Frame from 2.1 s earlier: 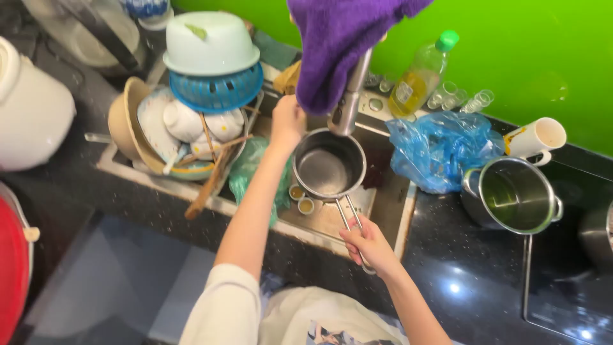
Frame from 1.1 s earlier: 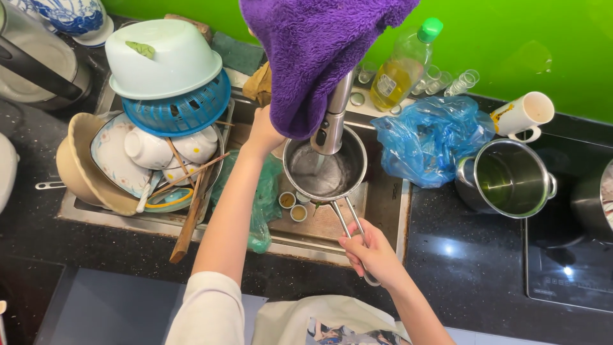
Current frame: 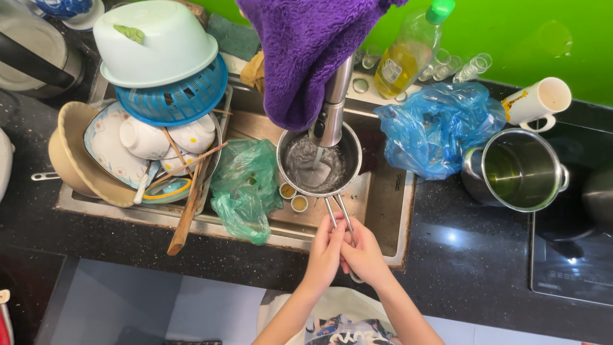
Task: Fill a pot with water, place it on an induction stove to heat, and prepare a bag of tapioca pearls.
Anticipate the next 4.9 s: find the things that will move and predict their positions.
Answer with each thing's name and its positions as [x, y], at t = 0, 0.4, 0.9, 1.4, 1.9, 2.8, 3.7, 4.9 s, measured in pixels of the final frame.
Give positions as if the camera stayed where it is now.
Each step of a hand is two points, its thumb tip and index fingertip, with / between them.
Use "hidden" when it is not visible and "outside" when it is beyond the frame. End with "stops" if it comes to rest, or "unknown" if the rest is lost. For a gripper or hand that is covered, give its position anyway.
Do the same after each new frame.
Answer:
small steel saucepan with long handle: [319, 160] [320, 165] [320, 167] [317, 168] [319, 168] [322, 170] [336, 169] [451, 245]
left hand: [339, 226]/[336, 213] [337, 225]/[344, 220] [339, 227]/[343, 220] [338, 228]/[341, 220] [340, 227]/[342, 219] [270, 139]/[269, 141] [307, 126]/[303, 107] [411, 236]/[408, 227]
right hand: [333, 235]/[330, 225] [336, 242]/[330, 222] [336, 244]/[331, 223] [335, 243]/[330, 226] [335, 243]/[330, 228] [337, 246]/[344, 247] [347, 251]/[352, 250] [472, 331]/[478, 332]

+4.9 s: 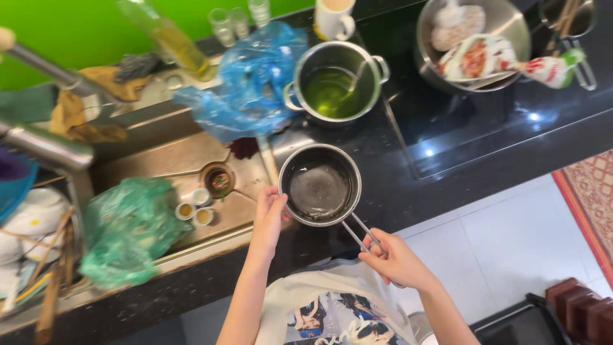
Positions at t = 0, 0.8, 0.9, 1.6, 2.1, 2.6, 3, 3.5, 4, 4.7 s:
small steel saucepan with long handle: [320, 186] [454, 186] [468, 186] [559, 167] [575, 156] [546, 110] [497, 59] [489, 57] [484, 51] [484, 51]
large steel mixing bowl: [473, 40] [473, 40] [473, 40] [462, 64] [451, 118] [405, 188] [356, 211] [349, 206] [347, 194] [397, 176]
clear plastic bag of tapioca pearls: [458, 27] [458, 27] [458, 27] [451, 47] [441, 96] [396, 157] [344, 177] [339, 173] [342, 162] [386, 150]
printed white, red and green food packet: [487, 58] [487, 58] [487, 58] [483, 86] [476, 134] [442, 198] [401, 214] [393, 206] [395, 197] [401, 194]
left hand: [284, 196]/[284, 188] [400, 182]/[405, 189] [407, 174]/[411, 179] [451, 108]/[428, 90] [438, 159]/[419, 139] [401, 236]/[378, 217] [369, 267]/[346, 251] [359, 256]/[338, 240] [355, 241]/[335, 227] [496, 170]/[492, 149]
right hand: [361, 255]/[368, 253] [486, 261]/[489, 258] [492, 263]/[497, 262] [565, 249]/[569, 249] [588, 236]/[592, 235] [559, 185]/[563, 185] [505, 124]/[509, 124] [495, 120]/[495, 120] [546, 138]/[543, 120] [544, 156]/[538, 129]

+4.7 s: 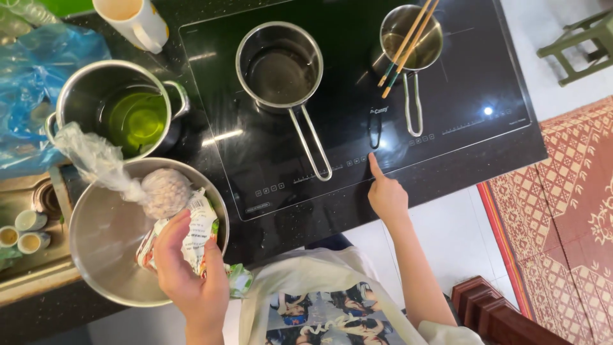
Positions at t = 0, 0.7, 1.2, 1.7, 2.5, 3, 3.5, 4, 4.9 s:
clear plastic bag of tapioca pearls: [162, 193] [162, 193] [162, 193] [162, 193] [162, 193] [162, 193] [177, 182] [174, 182] [164, 189]
left hand: [211, 241]/[189, 222] [188, 262]/[168, 246] [181, 265]/[161, 249] [183, 264]/[165, 249] [114, 320]/[91, 309] outside/[37, 333] [157, 195]/[148, 182] [159, 190]/[153, 178] [133, 208]/[119, 192]
right hand: [378, 183]/[372, 153] [321, 208]/[304, 179] [317, 206]/[299, 177] [319, 206]/[303, 176] [290, 201]/[279, 182] [238, 203]/[227, 189] [221, 203]/[211, 194] [199, 202]/[188, 195] [175, 197]/[175, 195]

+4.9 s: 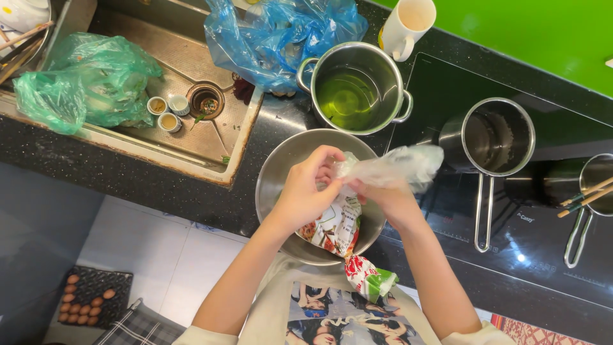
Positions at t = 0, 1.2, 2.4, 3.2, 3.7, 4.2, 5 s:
clear plastic bag of tapioca pearls: [356, 175] [348, 176] [329, 173] [327, 163] [329, 163] [328, 167] [328, 151]
left hand: [343, 180]/[343, 161] [345, 186]/[341, 160] [332, 184]/[329, 166] [318, 170]/[320, 158] [320, 163]/[326, 152] [300, 157]/[319, 139] [336, 230]/[339, 213]
right hand: [353, 185]/[348, 181] [344, 170]/[352, 165] [332, 178]/[336, 165] [327, 168]/[336, 158] [330, 171]/[328, 159] [349, 177]/[352, 156] [475, 195]/[471, 200]

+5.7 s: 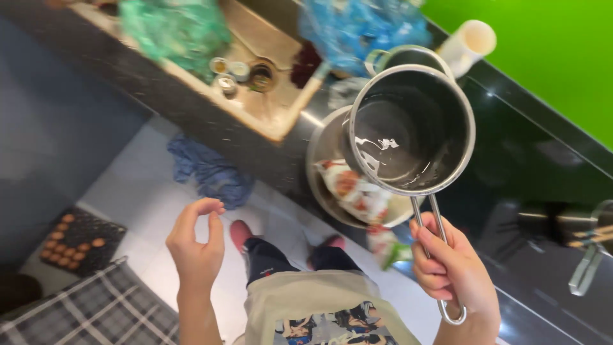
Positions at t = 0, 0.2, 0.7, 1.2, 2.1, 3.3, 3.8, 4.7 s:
small steel saucepan with long handle: [412, 131] [325, 105] [192, 29] [207, 7] outside stops
left hand: [212, 214]/[213, 205] [157, 185]/[160, 180] [116, 45]/[120, 42] outside outside [230, 99]/[234, 96] [228, 89]/[228, 89] [230, 50]/[227, 27]
right hand: [423, 230]/[417, 235] [344, 198]/[340, 203] [216, 97]/[216, 109] [213, 80]/[213, 87] [210, 61]/[212, 68] [208, 64]/[214, 65] stops

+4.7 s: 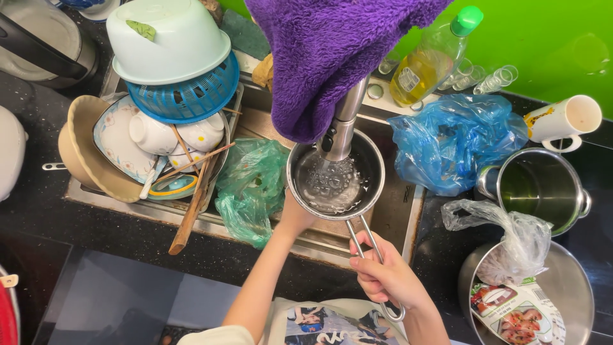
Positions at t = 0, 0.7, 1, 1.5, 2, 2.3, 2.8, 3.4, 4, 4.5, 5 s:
small steel saucepan with long handle: [335, 174] [337, 176] [347, 185] [381, 243] outside outside outside outside outside outside outside
left hand: [331, 198]/[322, 176] [327, 140]/[326, 133] [324, 137]/[320, 128] [327, 221]/[333, 213] [396, 325]/[395, 330] outside outside outside outside outside outside/[601, 293]
right hand: [352, 261]/[355, 253] [354, 274]/[358, 263] [360, 280]/[365, 270] [389, 339]/[393, 327] outside outside outside outside outside outside outside

